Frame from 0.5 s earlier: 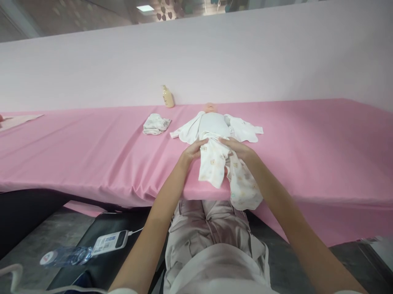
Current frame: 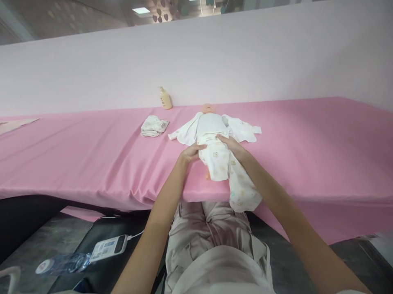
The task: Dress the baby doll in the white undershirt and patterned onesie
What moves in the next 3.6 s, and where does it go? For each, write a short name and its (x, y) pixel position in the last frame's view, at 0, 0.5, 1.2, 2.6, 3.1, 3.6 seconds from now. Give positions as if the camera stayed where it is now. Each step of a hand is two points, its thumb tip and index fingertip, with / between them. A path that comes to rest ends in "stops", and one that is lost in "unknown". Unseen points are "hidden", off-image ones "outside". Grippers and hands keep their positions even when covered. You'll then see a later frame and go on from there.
patterned white baby pants: (227, 165) (229, 167) (227, 162) (219, 153) (220, 167) (222, 170)
baby doll: (212, 132) (212, 132) (212, 132) (204, 123) (207, 126) (209, 131)
left hand: (209, 145)/(214, 142) (211, 142)/(216, 140) (198, 138)/(207, 133) unknown
right hand: (216, 138)/(213, 139) (217, 137)/(211, 143) (211, 145)/(208, 137) (200, 128)/(197, 120) (197, 140)/(195, 140) (193, 163)/(195, 165)

